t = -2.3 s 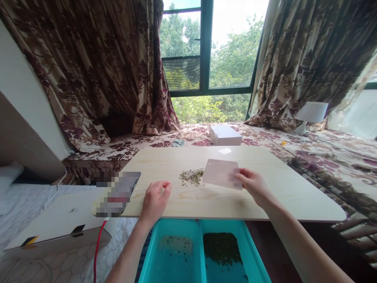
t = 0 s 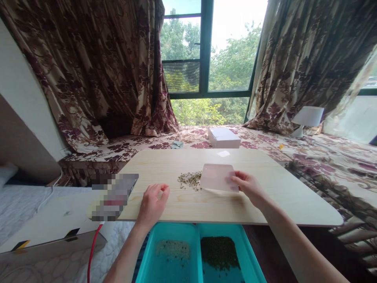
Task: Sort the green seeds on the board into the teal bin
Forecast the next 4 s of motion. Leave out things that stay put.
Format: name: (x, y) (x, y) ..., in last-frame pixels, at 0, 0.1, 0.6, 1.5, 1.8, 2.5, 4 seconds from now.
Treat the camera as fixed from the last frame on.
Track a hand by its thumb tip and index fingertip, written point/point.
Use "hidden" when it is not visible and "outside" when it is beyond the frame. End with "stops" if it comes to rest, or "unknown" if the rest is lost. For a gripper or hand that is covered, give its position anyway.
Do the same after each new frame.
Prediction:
translucent white plastic scraper: (219, 177) (220, 178) (219, 179) (219, 181) (223, 183) (200, 184) (221, 188)
pile of green seeds and white grains: (190, 180) (190, 181) (190, 180) (190, 180) (190, 180) (183, 179) (191, 177)
right hand: (229, 177)/(228, 175) (231, 178)/(229, 175) (229, 178)/(227, 176) (230, 180)/(227, 177) (233, 181)/(231, 178) (217, 184)/(210, 180) (234, 191)/(234, 189)

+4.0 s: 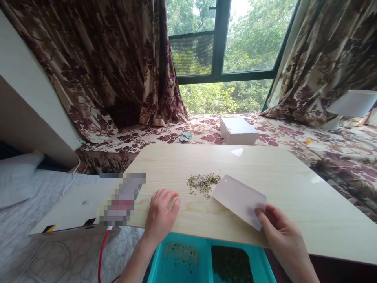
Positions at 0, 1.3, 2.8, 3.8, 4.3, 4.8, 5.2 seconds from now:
translucent white plastic scraper: (239, 200) (237, 194) (235, 194) (231, 192) (231, 188) (234, 189) (234, 185)
right hand: (256, 209)/(255, 204) (253, 196)/(252, 194) (251, 194)/(249, 191) (248, 190)/(243, 190) (248, 186)/(244, 187) (251, 188)/(248, 187) (249, 184)/(246, 183)

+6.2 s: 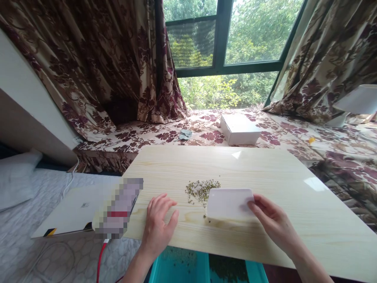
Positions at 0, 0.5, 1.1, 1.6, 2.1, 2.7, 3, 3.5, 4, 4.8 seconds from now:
translucent white plastic scraper: (230, 204) (226, 201) (188, 214) (193, 218) (190, 214) (200, 215) (200, 208) (214, 213) (239, 261) (236, 199)
left hand: (174, 210)/(177, 206) (175, 210)/(177, 205) (165, 205)/(169, 203) (167, 205)/(170, 204) (167, 205)/(170, 204) (168, 206)/(171, 204) (169, 207)/(171, 205) stops
right hand: (247, 202)/(244, 200) (243, 199)/(240, 197) (209, 204)/(205, 201) (213, 206)/(207, 204) (211, 204)/(204, 202) (222, 206)/(216, 203) (221, 202)/(216, 200) (234, 207)/(229, 204) (257, 242)/(259, 247) (251, 204)/(251, 198)

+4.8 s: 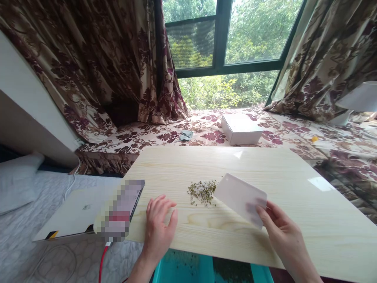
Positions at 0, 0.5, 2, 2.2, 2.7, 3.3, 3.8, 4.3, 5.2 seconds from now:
translucent white plastic scraper: (240, 200) (236, 201) (244, 215) (247, 214) (245, 214) (243, 214) (236, 211) (203, 207) (227, 270)
right hand: (256, 205)/(256, 198) (253, 205)/(249, 199) (264, 218)/(260, 211) (266, 219)/(264, 213) (263, 220)/(260, 211) (262, 219)/(259, 212) (254, 215)/(252, 211) (223, 204)/(219, 203) (248, 253)/(247, 262)

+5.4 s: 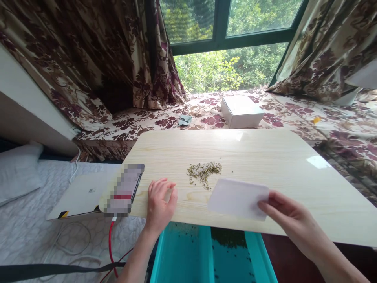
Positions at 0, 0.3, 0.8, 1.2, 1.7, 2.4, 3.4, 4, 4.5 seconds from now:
translucent white plastic scraper: (239, 199) (236, 183) (230, 184) (243, 182) (240, 181) (238, 183) (236, 183) (232, 184) (220, 177)
right hand: (257, 202)/(253, 201) (251, 187)/(248, 185) (246, 186)/(244, 185) (258, 185)/(258, 183) (255, 183)/(254, 180) (253, 184)/(251, 181) (251, 184)/(249, 181) (247, 185)/(245, 183) (236, 178)/(232, 177)

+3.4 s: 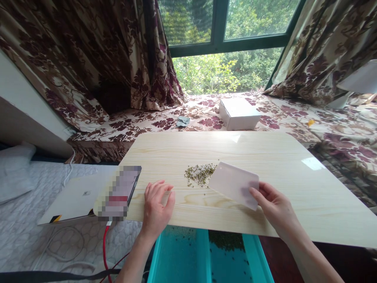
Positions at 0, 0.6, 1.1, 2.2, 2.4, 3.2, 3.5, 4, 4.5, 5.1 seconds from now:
translucent white plastic scraper: (234, 185) (230, 187) (218, 179) (185, 195) (184, 194) (253, 198) (252, 188) (235, 200) (221, 220) (224, 198)
right hand: (249, 186)/(247, 183) (245, 187)/(243, 185) (234, 180)/(230, 179) (204, 180)/(197, 180) (203, 180)/(197, 180) (275, 198)/(272, 201) (270, 189)/(269, 190) (251, 200)/(250, 199) (243, 217)/(242, 212) (239, 197)/(240, 196)

